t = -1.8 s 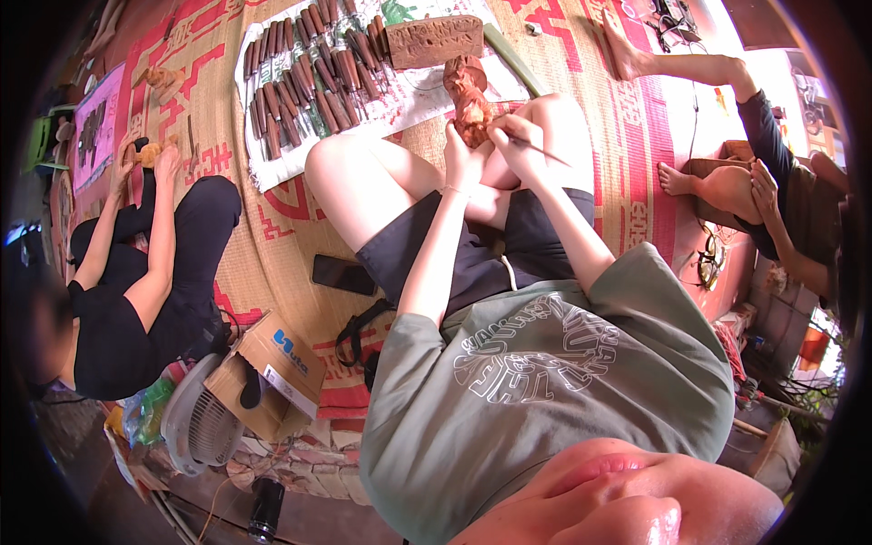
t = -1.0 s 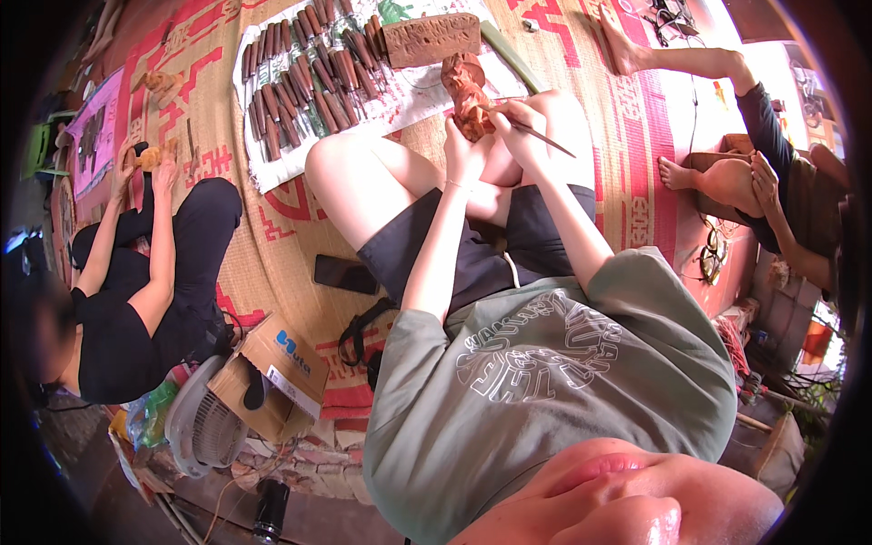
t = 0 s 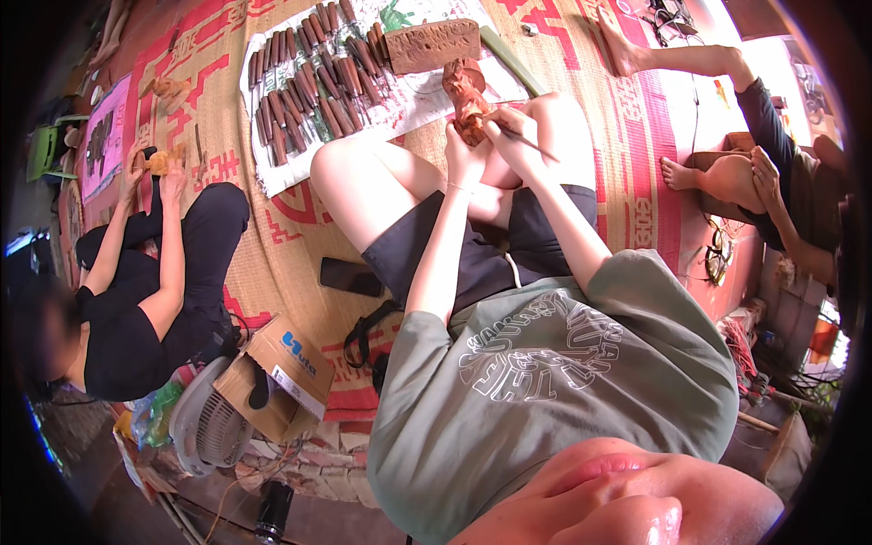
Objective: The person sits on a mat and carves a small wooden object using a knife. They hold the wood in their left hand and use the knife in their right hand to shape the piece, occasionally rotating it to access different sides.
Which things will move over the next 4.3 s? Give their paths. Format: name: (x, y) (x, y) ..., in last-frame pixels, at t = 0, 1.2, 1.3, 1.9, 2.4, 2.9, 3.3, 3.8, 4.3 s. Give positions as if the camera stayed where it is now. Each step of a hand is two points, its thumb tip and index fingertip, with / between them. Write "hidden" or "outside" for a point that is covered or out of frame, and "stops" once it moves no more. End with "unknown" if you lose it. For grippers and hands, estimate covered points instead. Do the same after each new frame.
reddish carved wooden figurine: (467, 101) (466, 107) (467, 107) (464, 107) (466, 109) (465, 110) (461, 109) (448, 103) (451, 103)
thin metal carving knife: (522, 140) (512, 160) (517, 158) (516, 159) (523, 152) (510, 155) (515, 137) (532, 146) (536, 149)
left hand: (495, 138)/(460, 123) (486, 142)/(458, 130) (488, 143)/(459, 130) (485, 147)/(457, 132) (484, 147)/(460, 133) (484, 145)/(457, 135) (472, 145)/(451, 132) (452, 142)/(449, 140) (456, 144)/(456, 142)
right hand: (487, 127)/(491, 126) (482, 143)/(483, 138) (485, 140)/(486, 139) (486, 138)/(485, 134) (487, 136)/(489, 137) (483, 141)/(487, 144) (494, 125)/(493, 129) (499, 136)/(496, 138) (499, 138)/(496, 139)

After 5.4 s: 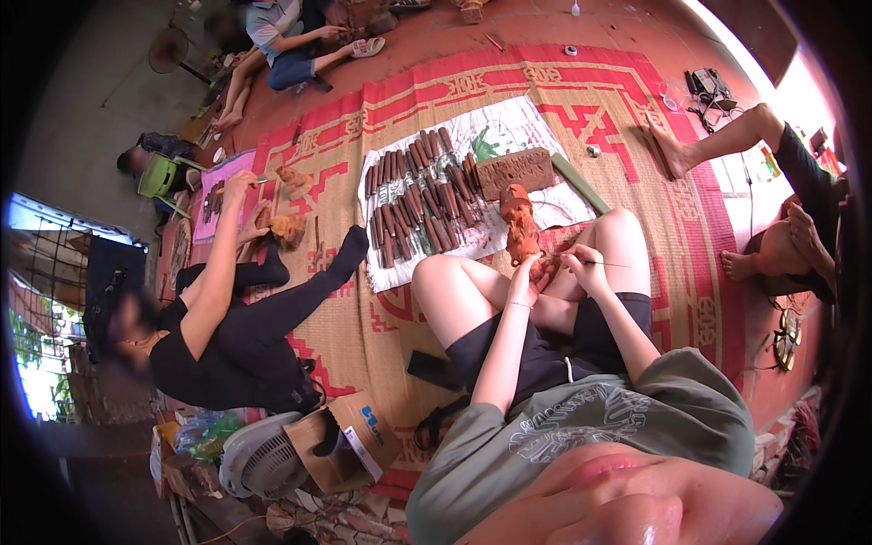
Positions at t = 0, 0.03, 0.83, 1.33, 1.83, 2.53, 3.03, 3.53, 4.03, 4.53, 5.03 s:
thin metal carving knife: (594, 263) (594, 262) (595, 263) (604, 259) (607, 262) (574, 258) (572, 262) (564, 270) (568, 262) (555, 266) (564, 255)
right hand: (565, 256)/(564, 257) (565, 256)/(564, 257) (563, 254)/(562, 255) (574, 249)/(573, 250) (576, 248)/(574, 250) (549, 249)/(551, 248) (550, 254)/(552, 253) (545, 257)/(551, 254) (545, 258)/(550, 256) (541, 256)/(547, 254) (543, 251)/(548, 250)

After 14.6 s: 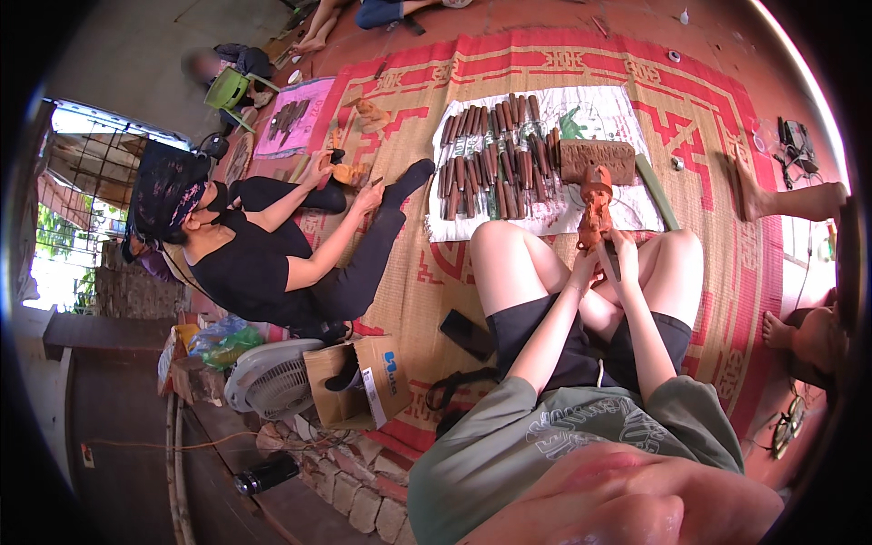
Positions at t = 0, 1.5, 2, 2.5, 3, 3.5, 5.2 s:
thin metal carving knife: (612, 258) (622, 266) (632, 270) (637, 272) (638, 277) (639, 258) (625, 278)

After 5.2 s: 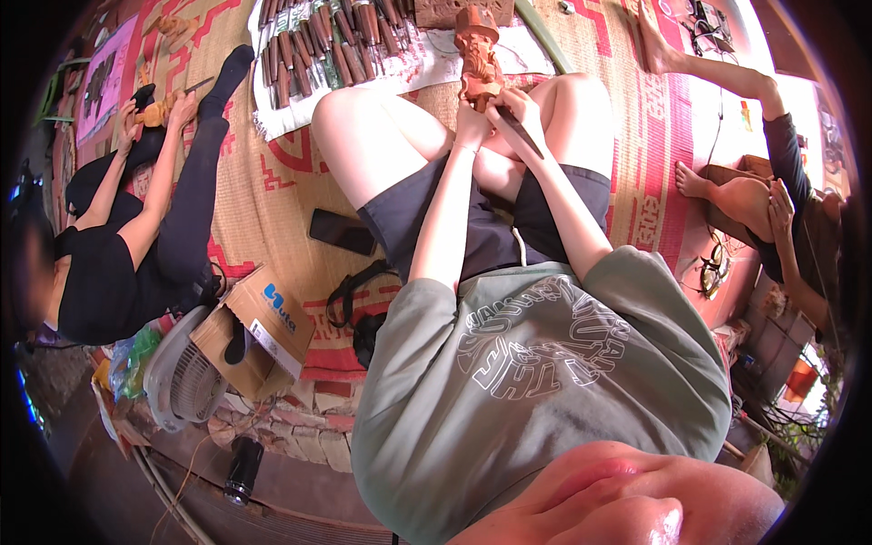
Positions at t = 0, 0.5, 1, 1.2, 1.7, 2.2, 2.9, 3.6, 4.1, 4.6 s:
thin metal carving knife: (518, 129) (527, 123) (513, 135) (512, 139) (514, 134) (520, 128) (527, 116) (520, 117) (533, 114) (519, 120)

